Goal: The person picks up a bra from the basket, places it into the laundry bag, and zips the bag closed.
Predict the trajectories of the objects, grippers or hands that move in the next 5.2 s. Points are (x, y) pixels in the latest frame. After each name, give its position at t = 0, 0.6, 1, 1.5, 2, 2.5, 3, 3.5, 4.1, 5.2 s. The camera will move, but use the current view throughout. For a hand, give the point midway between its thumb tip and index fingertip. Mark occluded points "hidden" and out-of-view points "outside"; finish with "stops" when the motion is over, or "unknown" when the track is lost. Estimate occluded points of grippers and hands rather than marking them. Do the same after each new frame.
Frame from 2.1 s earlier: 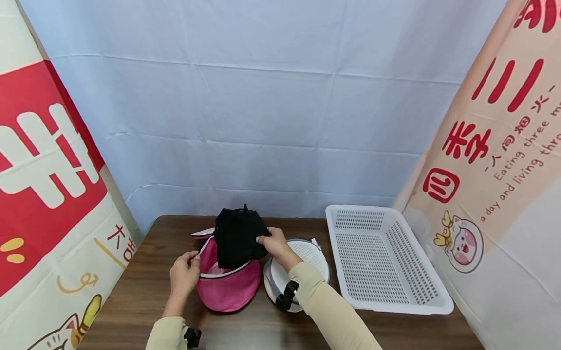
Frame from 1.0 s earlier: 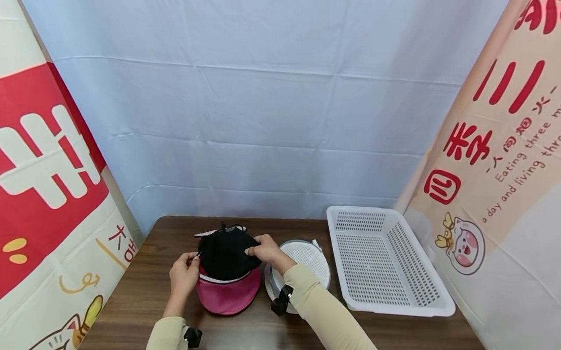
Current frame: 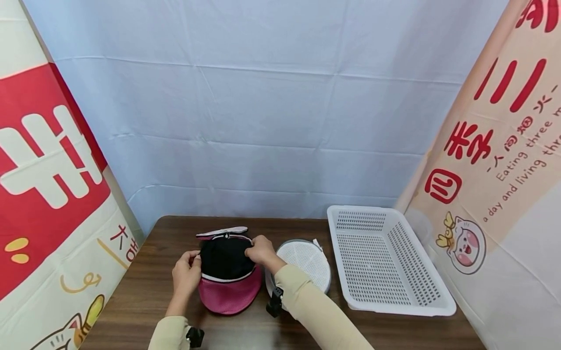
right hand: (260, 251) (259, 252) (256, 253) (252, 257) (252, 260) (251, 261) (255, 252) (260, 259) (259, 258) (257, 254)

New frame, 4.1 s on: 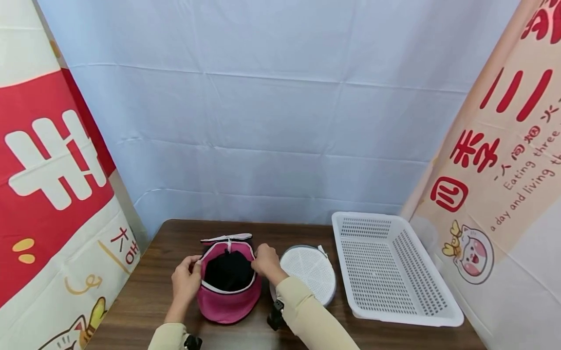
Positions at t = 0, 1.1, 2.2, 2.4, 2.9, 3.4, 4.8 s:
left hand: (206, 258) (206, 261) (205, 245) (205, 243) (207, 241) (213, 237) (212, 238)

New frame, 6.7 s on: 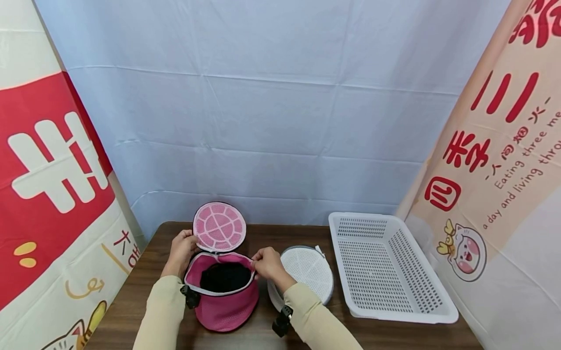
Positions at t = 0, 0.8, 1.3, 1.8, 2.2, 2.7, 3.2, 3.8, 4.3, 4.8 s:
left hand: (204, 237) (205, 232) (203, 229) (203, 227) (200, 226) (200, 229) (195, 235) (195, 242) (194, 249) (196, 249)

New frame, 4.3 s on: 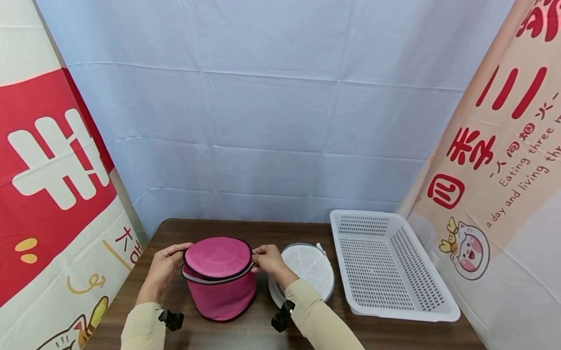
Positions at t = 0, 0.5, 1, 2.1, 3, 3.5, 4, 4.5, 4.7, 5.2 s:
left hand: (195, 246) (197, 247) (196, 249) (198, 253) (200, 254) (202, 254) (202, 255) (203, 252) (204, 251) (209, 253)
right hand: (258, 256) (257, 255) (257, 256) (257, 259) (253, 240) (246, 238) (252, 244) (252, 245) (252, 244) (248, 243)

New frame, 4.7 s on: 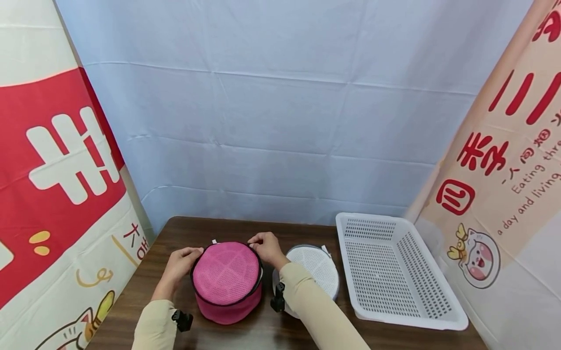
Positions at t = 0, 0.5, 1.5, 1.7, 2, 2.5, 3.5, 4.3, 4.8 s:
left hand: (209, 249) (214, 251) (209, 250) (207, 250) (205, 250) (204, 250) (197, 253) (199, 255) (197, 247)

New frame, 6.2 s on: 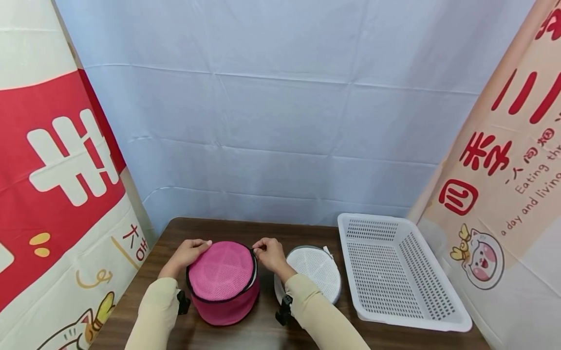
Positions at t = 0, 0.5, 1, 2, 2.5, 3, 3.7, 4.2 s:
left hand: (218, 244) (221, 249) (220, 251) (208, 249) (202, 249) (202, 250) (199, 249) (201, 244)

